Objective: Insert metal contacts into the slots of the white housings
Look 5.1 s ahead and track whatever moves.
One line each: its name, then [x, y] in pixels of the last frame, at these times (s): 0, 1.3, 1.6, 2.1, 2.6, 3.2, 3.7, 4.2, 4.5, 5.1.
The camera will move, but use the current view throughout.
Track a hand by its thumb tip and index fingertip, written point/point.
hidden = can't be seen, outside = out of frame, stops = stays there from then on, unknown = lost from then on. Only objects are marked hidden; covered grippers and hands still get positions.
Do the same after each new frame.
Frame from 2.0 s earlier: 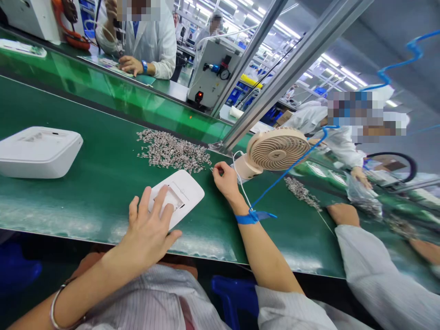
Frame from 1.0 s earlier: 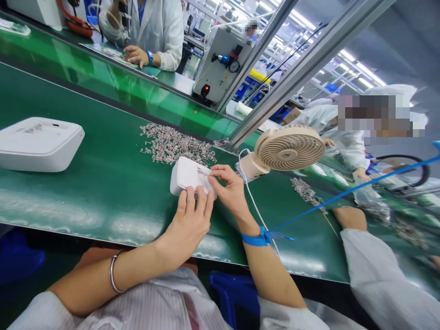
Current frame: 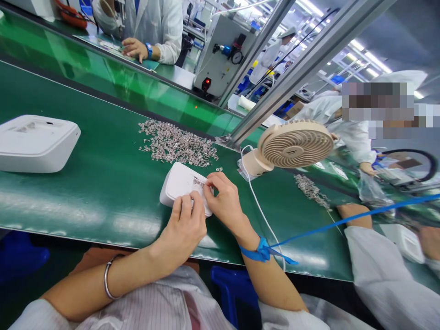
white plastic housing: [186, 190] [176, 179] [179, 179] [83, 148] outside stops
small metal contacts: hidden hidden hidden hidden hidden [200, 182] [201, 190] [200, 189] [201, 189] [200, 195]
right hand: [209, 185]/[204, 190] [209, 196]/[201, 191] [208, 187]/[208, 190] [220, 169]/[222, 167] [217, 169]/[214, 173] [205, 182]/[200, 181] [203, 190]/[198, 194] [196, 189]/[196, 188] [198, 191]/[197, 187] [195, 200]/[198, 197]

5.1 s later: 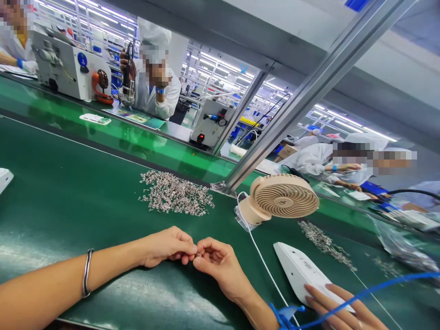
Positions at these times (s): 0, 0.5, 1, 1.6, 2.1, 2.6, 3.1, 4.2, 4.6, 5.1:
left hand: [200, 252]/[190, 257] [196, 253]/[186, 256] [188, 258]/[187, 268] [194, 249]/[185, 260] [197, 248]/[191, 258] [197, 250]/[187, 259] [191, 255]/[184, 262] [191, 258]/[189, 268] [191, 252]/[185, 261] [190, 251]/[184, 263]
right hand: [191, 260]/[195, 255] [191, 256]/[191, 248] [194, 253]/[190, 253] [201, 254]/[192, 243] [202, 253]/[193, 248] [202, 253]/[197, 266] [199, 259]/[189, 249] [200, 256]/[190, 254] [200, 255]/[190, 256] [194, 250]/[198, 262]

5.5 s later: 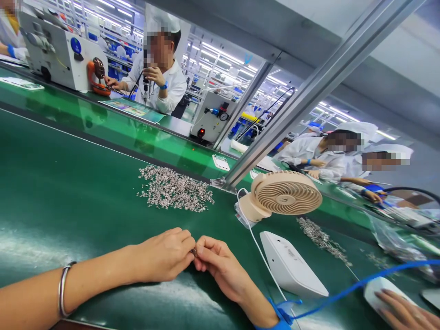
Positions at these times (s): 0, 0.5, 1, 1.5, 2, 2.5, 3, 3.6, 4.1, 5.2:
white plastic housing: [291, 265] [291, 265] [291, 265] [291, 265] [291, 265] [291, 265] [291, 265] [291, 265] [288, 266] [132, 301]
left hand: [188, 253]/[188, 260] [192, 255]/[184, 263] [195, 250]/[185, 259] [185, 250]/[183, 259] [198, 251]/[188, 262] [186, 248]/[181, 257] [190, 248]/[192, 247] [171, 199]/[170, 203] [186, 198]/[184, 200] outside/[155, 298]
right hand: [195, 246]/[200, 257] [200, 258]/[194, 251] [200, 254]/[193, 267] [195, 252]/[200, 270] [202, 248]/[194, 254] [195, 248]/[201, 264] [203, 248]/[208, 261] [253, 236]/[269, 231] [271, 261]/[285, 257] [197, 220]/[193, 225]

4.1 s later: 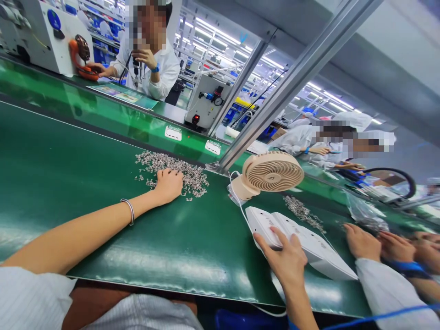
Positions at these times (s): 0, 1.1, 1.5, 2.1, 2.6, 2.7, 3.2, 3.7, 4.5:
white plastic housing: [269, 229] [140, 254] [165, 232] [167, 229] [164, 229] [164, 229] [164, 228] [165, 227] [103, 209]
left hand: [182, 181]/[181, 183] [168, 291]/[158, 261] [189, 264]/[181, 224] [194, 254]/[181, 221] [194, 255]/[179, 222] [193, 254]/[178, 222] [193, 254]/[182, 223] [197, 251]/[181, 222] [142, 218]/[120, 207]
right hand: [258, 230]/[270, 227] [193, 200]/[189, 205] [201, 201]/[195, 204] [198, 207]/[196, 211] [188, 218]/[185, 224] [188, 219]/[185, 225] [189, 221]/[184, 225] [192, 229]/[183, 225] [258, 214]/[263, 212]

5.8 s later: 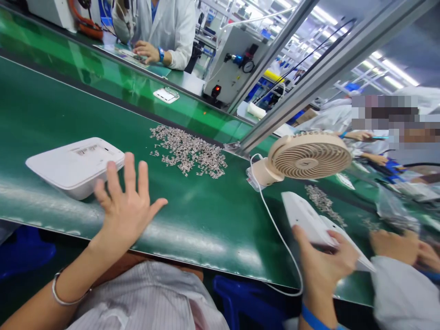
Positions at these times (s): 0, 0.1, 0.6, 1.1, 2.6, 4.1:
white plastic housing: [307, 220] [268, 215] [189, 209] [172, 221] [168, 211] [115, 171]
white plastic housing: [351, 247] [351, 247] [351, 247] [351, 247] [351, 247] [343, 239]
left hand: [165, 197]/[150, 163] [179, 215]/[177, 181] [173, 223]/[172, 210] [192, 249]/[184, 221] [198, 229]/[190, 209] [165, 195]/[160, 169]
right hand: [291, 223]/[316, 227] [260, 229]/[283, 220] [206, 172]/[203, 168] [209, 177]/[204, 177] [195, 208]/[185, 204] [331, 237]/[361, 246]

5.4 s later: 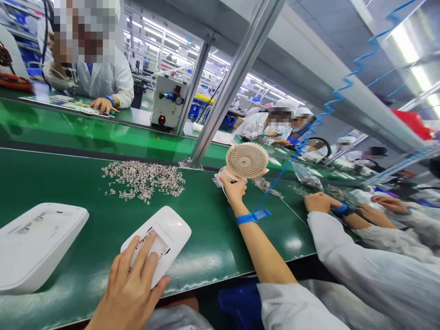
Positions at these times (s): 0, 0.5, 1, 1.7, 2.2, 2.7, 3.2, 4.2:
white plastic housing: [157, 245] [158, 244] [158, 244] [158, 246] [157, 232] [142, 236] [144, 236] [138, 238]
left hand: [163, 271]/[159, 254] [165, 271]/[160, 253] [166, 272]/[161, 256] [164, 281]/[152, 251] [171, 288]/[164, 262] [171, 245]/[164, 228] [177, 249]/[169, 228] [174, 244]/[163, 230]

